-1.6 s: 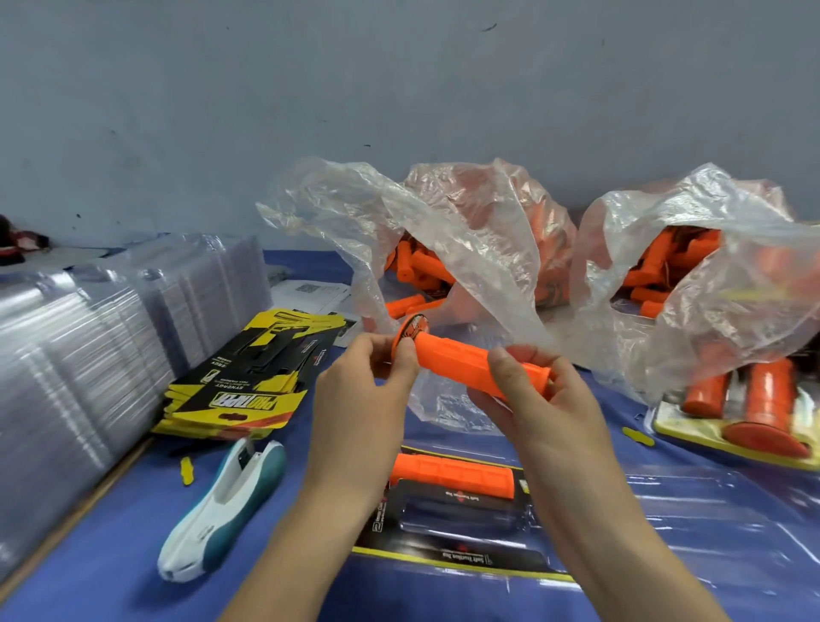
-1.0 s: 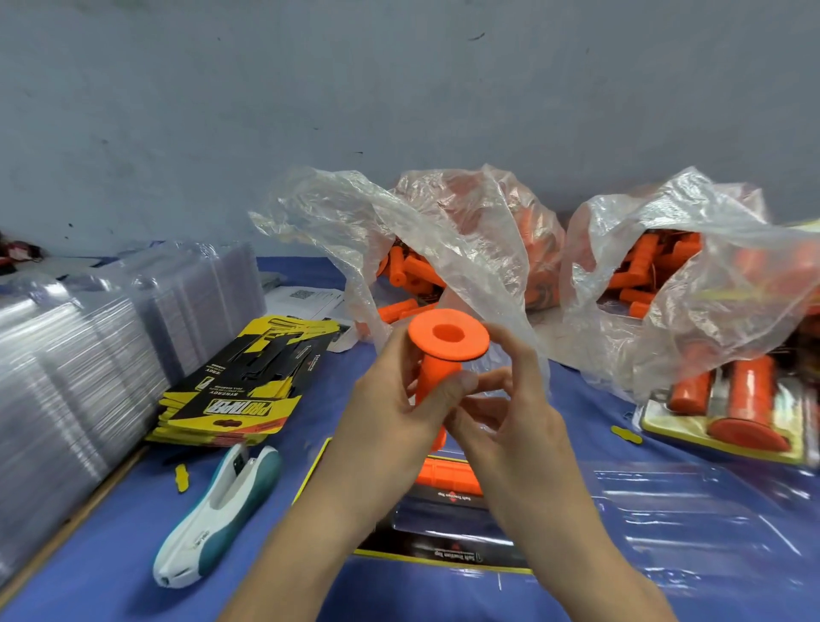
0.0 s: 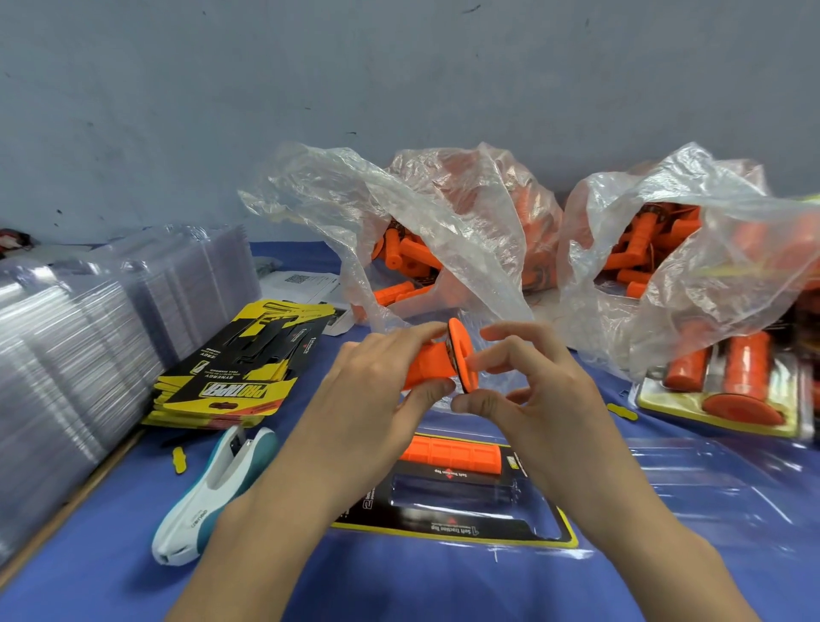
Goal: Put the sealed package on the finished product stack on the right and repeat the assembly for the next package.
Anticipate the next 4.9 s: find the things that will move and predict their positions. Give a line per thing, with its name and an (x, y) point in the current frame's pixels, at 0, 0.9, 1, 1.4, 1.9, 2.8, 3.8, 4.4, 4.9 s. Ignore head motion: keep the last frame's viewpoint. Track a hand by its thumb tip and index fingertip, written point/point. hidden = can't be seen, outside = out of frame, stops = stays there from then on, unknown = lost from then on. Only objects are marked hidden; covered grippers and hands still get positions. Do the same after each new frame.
orange handlebar grip: (433, 362) (508, 489) (512, 494) (518, 507) (513, 558) (513, 558) (513, 558) (513, 558) (524, 580)
orange handlebar grip: (436, 453) (436, 453) (436, 453) (436, 453) (436, 453) (436, 453) (436, 453) (436, 453) (473, 496)
clear plastic clamshell package: (512, 489) (512, 489) (512, 489) (512, 489) (512, 489) (512, 489) (512, 489) (549, 519) (555, 521)
black and yellow backing card: (423, 487) (423, 487) (423, 487) (423, 487) (423, 487) (467, 511) stops
left hand: (452, 381)/(454, 329) (540, 506)/(538, 462) (544, 512)/(537, 468) (543, 523)/(538, 474) (449, 404)/(450, 410) (370, 506)/(340, 443) (347, 445)/(339, 481) (340, 447)/(337, 480) (323, 454)/(325, 488)
right hand: (449, 402)/(467, 380) (530, 446)/(508, 398) (534, 448)/(509, 399) (527, 464)/(503, 413) (526, 456)/(508, 419) (574, 457)/(549, 439) (574, 459)/(547, 438) (577, 454)/(551, 433) (678, 432)/(651, 411)

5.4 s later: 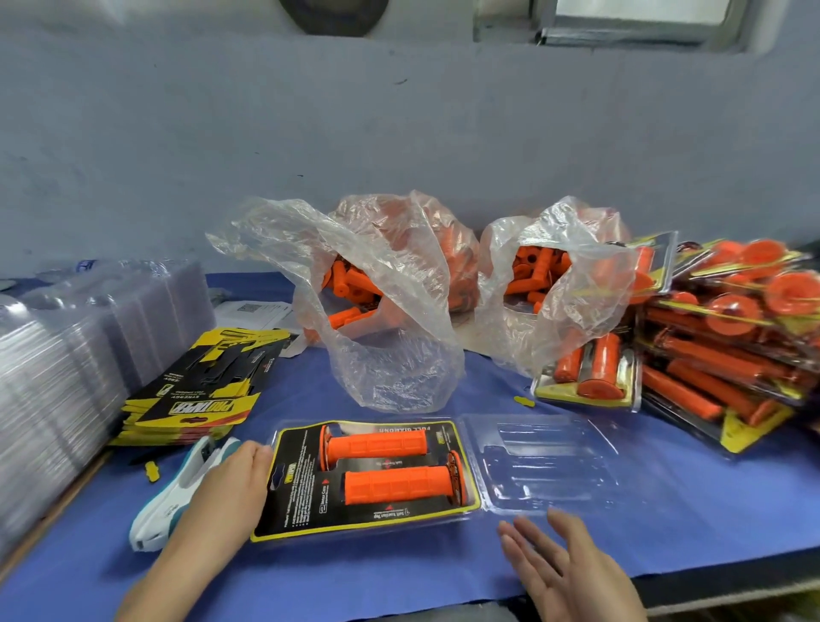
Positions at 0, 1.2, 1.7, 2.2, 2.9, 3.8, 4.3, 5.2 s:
orange handlebar grip: (402, 483) (405, 483) (417, 444) (445, 440) (448, 444) (447, 447) (488, 431) (467, 409)
orange handlebar grip: (374, 445) (376, 449) (390, 416) (407, 417) (423, 417) (416, 419) (456, 409) (436, 416)
clear plastic clamshell package: (448, 471) (367, 475) (386, 438) (393, 440) (412, 439) (405, 443) (451, 433) (442, 435)
black and yellow backing card: (368, 476) (372, 475) (387, 441) (392, 442) (410, 441) (404, 445) (451, 435) (438, 437)
left hand: (267, 448)/(266, 465) (263, 439)/(286, 461) (307, 428)/(296, 423) (436, 470)/(437, 464) (401, 465)/(387, 475) (450, 477)/(439, 479) (401, 476)/(390, 487) (430, 503)/(423, 515)
right hand: (542, 508)/(529, 511) (445, 520)/(443, 505) (484, 486)/(459, 469) (487, 479)/(459, 462) (482, 454)/(486, 465) (483, 463)/(484, 472) (536, 456)/(530, 448) (434, 530)/(445, 513)

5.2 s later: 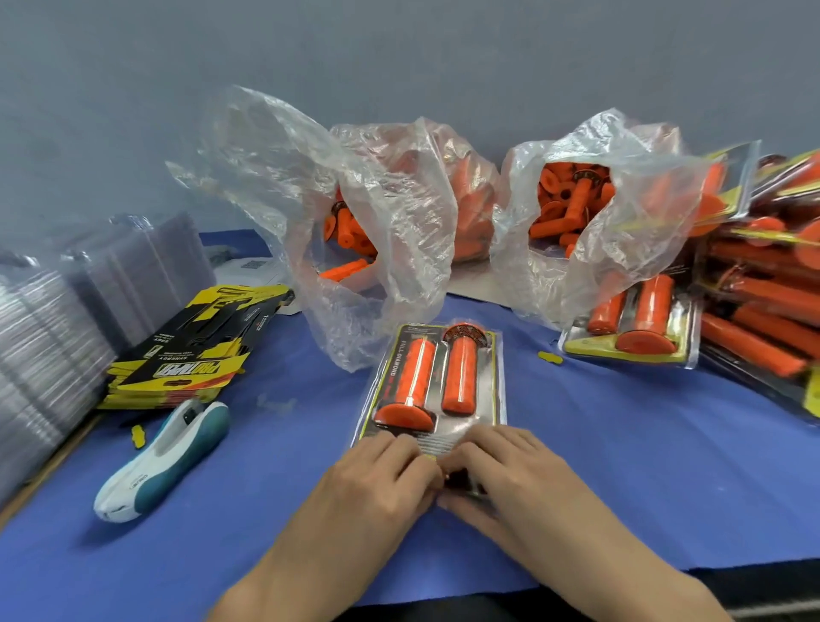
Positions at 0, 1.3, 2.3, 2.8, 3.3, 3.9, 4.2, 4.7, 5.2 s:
orange handlebar grip: (461, 371) (364, 384) (414, 383) (429, 392) (419, 405) (417, 408) (413, 407) stops
orange handlebar grip: (414, 381) (371, 418) (453, 417) (472, 430) (469, 438) (465, 445) (458, 450) stops
clear plastic clamshell package: (432, 403) (384, 415) (464, 402) (478, 410) (468, 423) (472, 428) (469, 430) (461, 426) (460, 427)
black and yellow backing card: (432, 404) (384, 416) (462, 404) (475, 412) (467, 426) (469, 431) (467, 432) (461, 428) (460, 429)
left hand: (429, 477)/(420, 491) (425, 453)/(413, 465) (384, 452)/(375, 464) (368, 462)/(375, 453) (332, 396)/(352, 391) (363, 409)/(364, 416) (356, 404)/(358, 413) (344, 391)/(347, 404) (350, 400)/(343, 420)
right hand: (430, 510)/(445, 490) (500, 475)/(501, 468) (484, 445)/(473, 445) (441, 477)/(429, 477) (440, 490)/(431, 491) (425, 487)/(424, 498) (407, 506)/(406, 498) (527, 374)/(533, 398) (526, 371)/(529, 391)

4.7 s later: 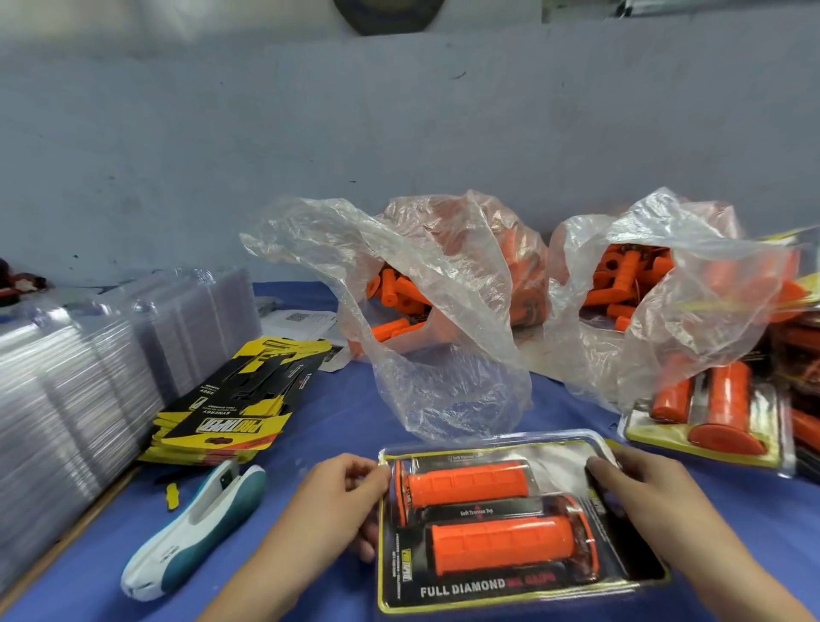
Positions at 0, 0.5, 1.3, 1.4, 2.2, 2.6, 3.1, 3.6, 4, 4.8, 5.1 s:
orange handlebar grip: (464, 486) (458, 487) (459, 492) (460, 493) (462, 488) (458, 488) (462, 481) (465, 474) (466, 472) stops
orange handlebar grip: (510, 543) (505, 547) (504, 551) (506, 554) (505, 545) (502, 546) (504, 539) (503, 528) (503, 526) stops
clear plastic clamshell package: (515, 522) (513, 523) (510, 528) (511, 529) (515, 523) (511, 523) (512, 520) (513, 511) stops
black and yellow backing card: (515, 525) (513, 525) (510, 530) (510, 531) (515, 526) (511, 526) (512, 521) (513, 513) stops
left hand: (388, 468)/(389, 482) (393, 478)/(385, 501) (394, 466)/(394, 481) (400, 473)/(406, 495) (391, 459)/(380, 493) (395, 459)/(384, 489) (396, 463)/(388, 502) (398, 485)/(389, 528) (392, 501)/(381, 547) (378, 524)/(394, 529) (393, 522)/(394, 531)
right hand: (589, 465)/(597, 496) (587, 462)/(591, 486) (578, 477)/(575, 493) (582, 478)/(579, 497) (581, 465)/(580, 499) (578, 461)/(577, 494) (582, 462)/(572, 487) (586, 462)/(581, 490) (588, 459)/(585, 491) (598, 453)/(590, 456) (601, 463)/(589, 456)

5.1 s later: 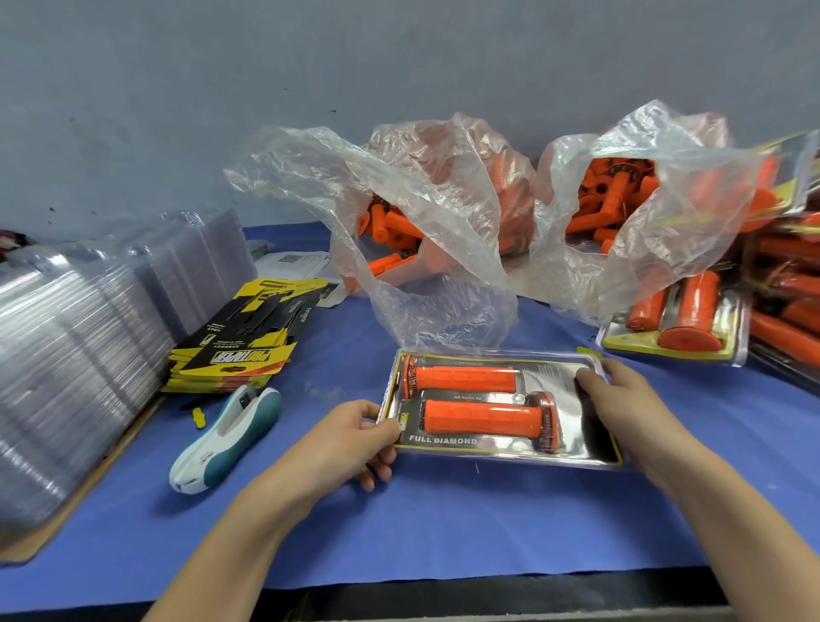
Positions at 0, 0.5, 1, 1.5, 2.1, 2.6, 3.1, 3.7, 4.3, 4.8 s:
orange handlebar grip: (461, 378) (451, 370) (451, 371) (451, 369) (451, 370) (450, 370) (465, 371) (457, 392) (444, 393) (439, 372)
orange handlebar grip: (489, 419) (480, 408) (480, 410) (480, 408) (477, 407) (474, 405) (492, 403) (499, 421) (488, 422) (468, 405)
clear plastic clamshell package: (500, 407) (495, 393) (496, 391) (496, 388) (495, 389) (492, 390) (511, 389) (509, 408) (494, 409) (486, 390)
black and yellow backing card: (500, 408) (494, 394) (494, 394) (494, 391) (492, 393) (489, 392) (509, 391) (507, 410) (492, 411) (483, 392)
left hand: (397, 424)/(398, 431) (393, 420)/(390, 427) (394, 419)/(391, 426) (392, 420)/(391, 425) (396, 418)/(395, 424) (406, 392)/(401, 383) (399, 417)/(403, 419) (394, 412)/(393, 407) (390, 378)/(400, 394) (436, 436)/(427, 428)
right hand: (579, 367)/(570, 363) (574, 377)/(551, 381) (570, 395)/(553, 394) (573, 399)/(555, 392) (473, 424)/(476, 394) (483, 425)/(481, 430) (510, 430)/(504, 431) (530, 445)/(517, 449) (521, 447)/(507, 453) (487, 435)/(477, 437)

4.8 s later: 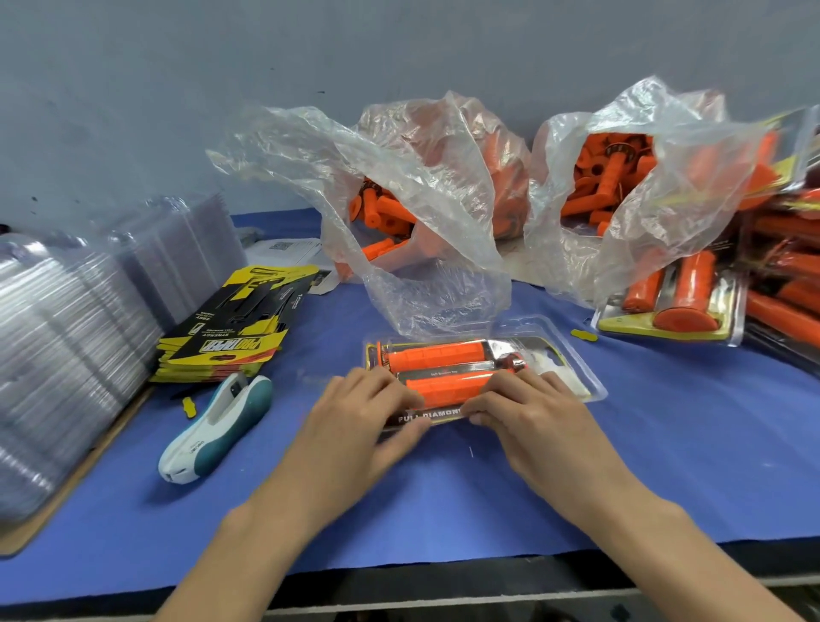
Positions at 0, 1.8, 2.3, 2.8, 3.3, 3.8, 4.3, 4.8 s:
orange handlebar grip: (432, 357) (417, 350) (415, 350) (414, 353) (414, 353) (419, 353) (422, 351) (410, 355)
orange handlebar grip: (461, 389) (440, 382) (435, 384) (433, 387) (433, 386) (441, 386) (452, 387) (443, 390)
clear plastic clamshell package: (479, 373) (457, 368) (451, 370) (453, 372) (454, 372) (459, 372) (461, 374) (453, 371)
black and yellow backing card: (477, 376) (455, 371) (449, 372) (450, 374) (451, 374) (457, 375) (458, 376) (450, 376)
white and teal stapler: (217, 427) hidden (364, 454) (367, 452) (373, 454) (378, 464) (370, 456) (234, 406)
right hand: (481, 419)/(471, 421) (445, 419)/(426, 407) (440, 421)/(425, 413) (443, 425)/(425, 420) (440, 424)/(422, 423) (424, 426)/(391, 367) (422, 426)/(384, 383) (416, 439)/(382, 424)

